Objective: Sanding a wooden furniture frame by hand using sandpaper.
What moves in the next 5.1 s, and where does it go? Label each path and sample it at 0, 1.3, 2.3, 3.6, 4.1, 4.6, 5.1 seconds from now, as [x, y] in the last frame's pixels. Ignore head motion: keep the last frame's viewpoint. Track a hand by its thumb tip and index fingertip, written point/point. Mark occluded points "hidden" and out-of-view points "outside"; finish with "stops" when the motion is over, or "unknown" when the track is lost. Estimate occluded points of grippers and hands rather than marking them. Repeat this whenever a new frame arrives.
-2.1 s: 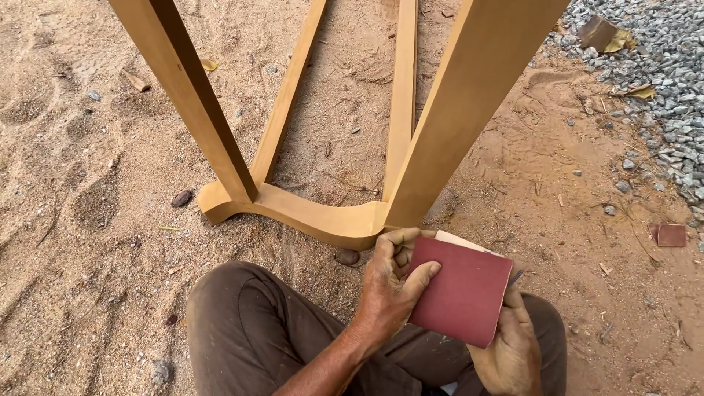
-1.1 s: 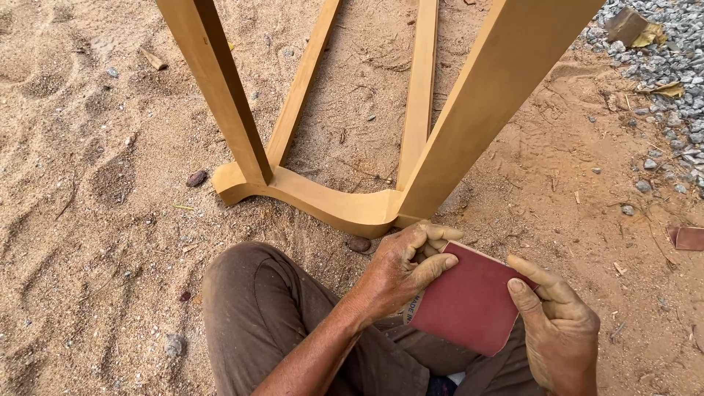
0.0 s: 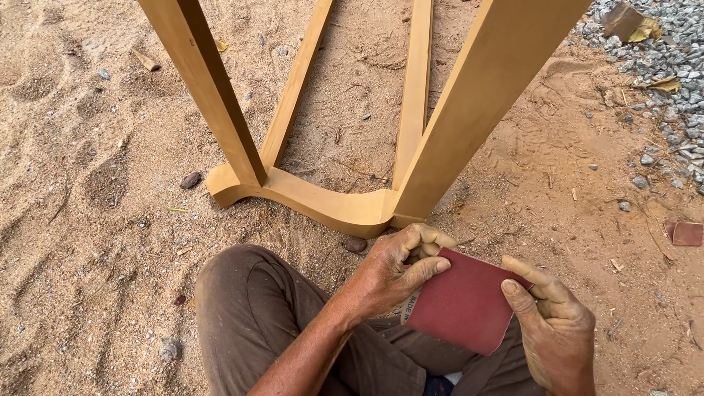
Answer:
dark red sandpaper sheet: [464, 301] [456, 307] [440, 317] [462, 258] [464, 258] [469, 263] [477, 256]
left hand: [446, 270]/[451, 246] [441, 269]/[442, 259] [445, 277]/[433, 269] [444, 259]/[432, 238] [435, 253]/[422, 254] [429, 248]/[427, 254] [432, 246]/[427, 255]
right hand: [509, 286]/[510, 262] [498, 286]/[497, 269] [472, 289]/[476, 278] [504, 266]/[503, 262] [502, 266]/[506, 259] [507, 268]/[512, 262] [515, 267]/[519, 261]

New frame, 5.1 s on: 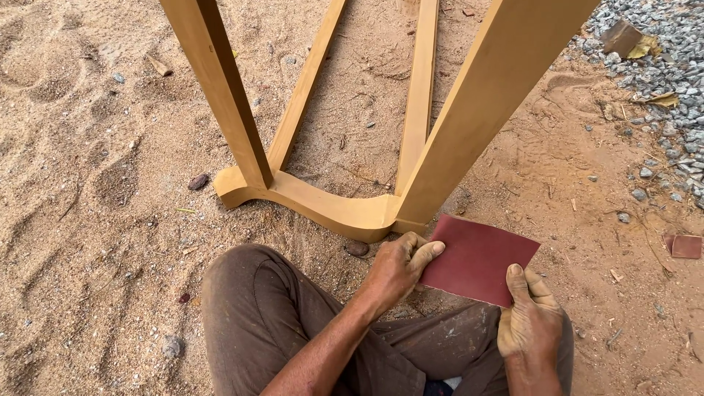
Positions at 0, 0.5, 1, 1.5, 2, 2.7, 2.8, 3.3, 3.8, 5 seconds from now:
dark red sandpaper sheet: [480, 261] [493, 257] [463, 273] [451, 269] [449, 270] [454, 339] [456, 336] [446, 303] [432, 303] [434, 307]
left hand: [436, 249]/[431, 258] [437, 262]/[442, 256] [428, 237]/[429, 239] [413, 224]/[411, 237] [414, 223]/[408, 231] [460, 288]/[450, 287] [459, 279]/[451, 284] [453, 278]/[442, 270] [440, 270]/[432, 262] [443, 270]/[435, 269]
right hand: [517, 273]/[521, 267] [527, 273]/[529, 267] [498, 287]/[501, 283] [483, 285]/[481, 278] [482, 287]/[479, 280] [464, 291]/[460, 270] [471, 290]/[471, 272] [460, 279]/[457, 270] [465, 272]/[449, 265] [460, 272]/[457, 269]

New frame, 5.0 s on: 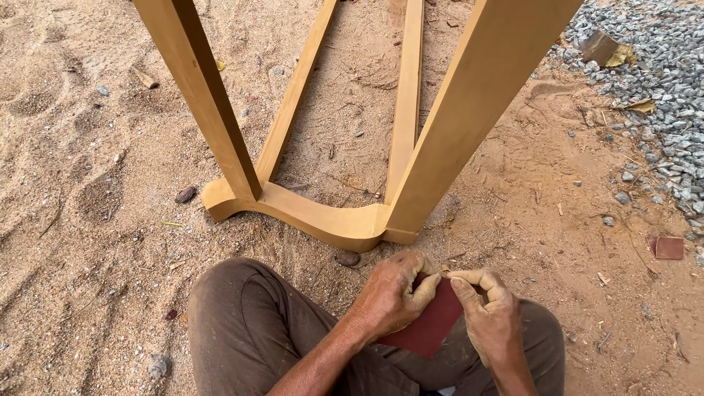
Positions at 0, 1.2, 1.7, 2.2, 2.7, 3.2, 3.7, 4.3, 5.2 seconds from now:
dark red sandpaper sheet: [429, 319] [420, 313] [419, 319] [415, 304] [415, 300] [415, 319] [415, 316] [410, 302] [425, 285]
left hand: [436, 282]/[428, 281] [431, 266]/[416, 277] [435, 273]/[419, 273] [423, 258]/[410, 271] [408, 243]/[401, 262] [431, 265]/[412, 277] [435, 278]/[420, 275] [415, 249]/[401, 267] [418, 260]/[405, 241]
right hand: [453, 282]/[450, 279] [447, 287]/[440, 273] [448, 283]/[441, 274] [458, 291]/[452, 278] [463, 284]/[460, 287] [448, 277]/[441, 280] [451, 279]/[441, 282] [460, 291]/[453, 288] [464, 312]/[456, 297]

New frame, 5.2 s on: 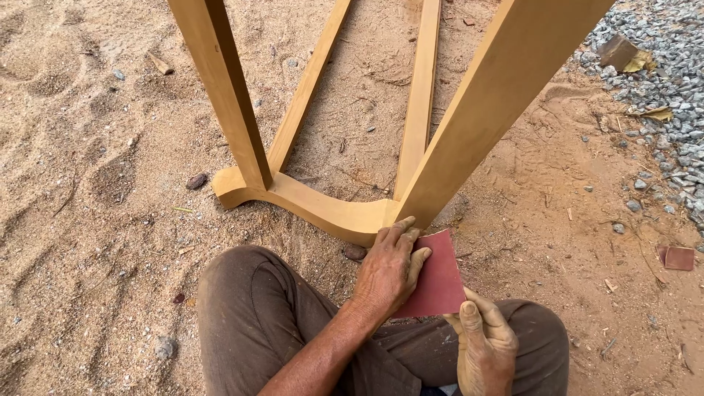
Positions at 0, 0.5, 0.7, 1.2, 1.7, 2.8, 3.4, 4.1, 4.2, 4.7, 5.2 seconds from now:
dark red sandpaper sheet: [431, 277] [413, 306] [424, 325] [451, 332] [456, 330] [528, 323] [641, 296] [504, 331] [537, 344] [570, 385] [526, 289]
dark red sandpaper half-sheet: hidden hidden hidden hidden hidden [429, 302] [404, 267] [425, 284] [431, 278] [429, 318] [399, 325]
left hand: [426, 252]/[414, 232] [434, 280]/[436, 262] [445, 308]/[458, 288] [451, 307]/[454, 294] [456, 293]/[453, 287] [441, 273]/[415, 262] [408, 235]/[383, 234] [420, 253]/[416, 241] [423, 257]/[418, 250] [443, 307]/[441, 303] [470, 247]/[465, 258]
right hand: [469, 305]/[462, 291] [483, 318]/[474, 290] [479, 288]/[461, 263] [462, 297]/[463, 290] [469, 293]/[470, 285] [544, 311]/[542, 305] [669, 317]/[652, 305] [528, 360]/[504, 335] [563, 378]/[546, 352] outside/[584, 392] [527, 318]/[531, 306]

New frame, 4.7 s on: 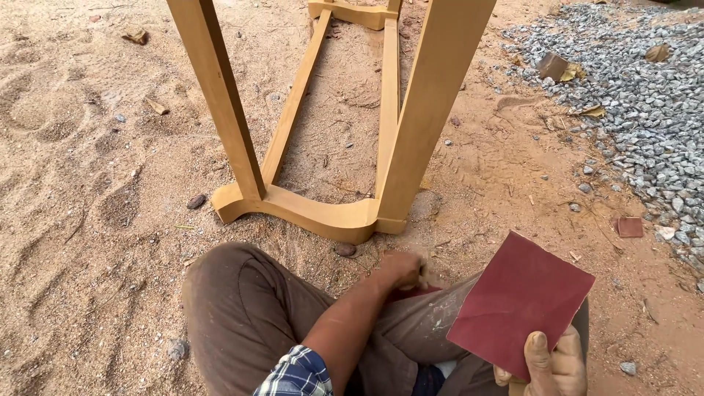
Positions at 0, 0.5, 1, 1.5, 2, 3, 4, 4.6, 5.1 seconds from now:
dark red sandpaper sheet: [520, 306] [484, 242] [461, 224] [448, 228] [451, 213] [440, 218] [435, 236] stops
dark red sandpaper half-sheet: [414, 293] [388, 304] stops
left hand: [426, 282]/[424, 280] [436, 216]/[434, 228] [408, 292]/[408, 291] [415, 303]/[416, 302] [412, 225]/[416, 225] [435, 248]/[431, 240] [420, 220]/[419, 210] [422, 222]/[418, 213] [424, 224]/[415, 206]
right hand: [533, 331]/[533, 312] [486, 264]/[490, 256] [462, 239]/[464, 238] [449, 250]/[451, 247] [454, 232]/[451, 225] [448, 249]/[453, 226] [453, 238]/[453, 222] stops

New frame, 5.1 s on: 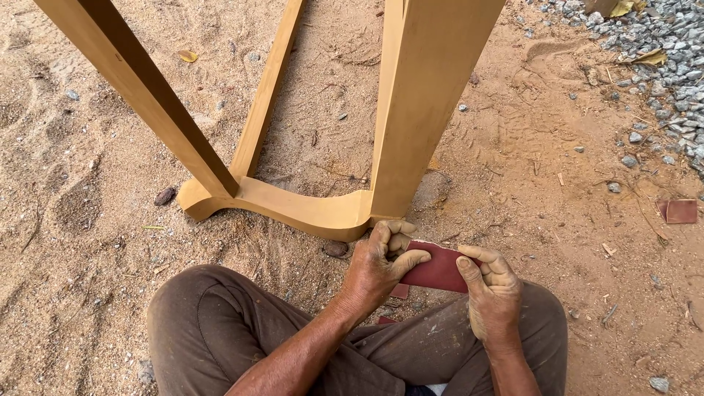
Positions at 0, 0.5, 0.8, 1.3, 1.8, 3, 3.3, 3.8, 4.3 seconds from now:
dark red sandpaper sheet: [437, 267] [437, 267] [436, 266] [436, 268] [425, 285] [428, 258] [424, 258] [423, 258] [432, 252]
left hand: [422, 256]/[411, 231] [423, 254]/[411, 230] [422, 253]/[414, 235] [422, 257]/[414, 237] [427, 267]/[415, 266] [414, 247]/[408, 252] stops
right hand: [462, 262]/[464, 248] [462, 262]/[464, 248] [461, 261]/[462, 248] [459, 261]/[460, 249] [442, 268]/[443, 259] [436, 264]/[429, 255] [452, 263]/[446, 261] [458, 259]/[449, 261] [418, 275]/[409, 278]

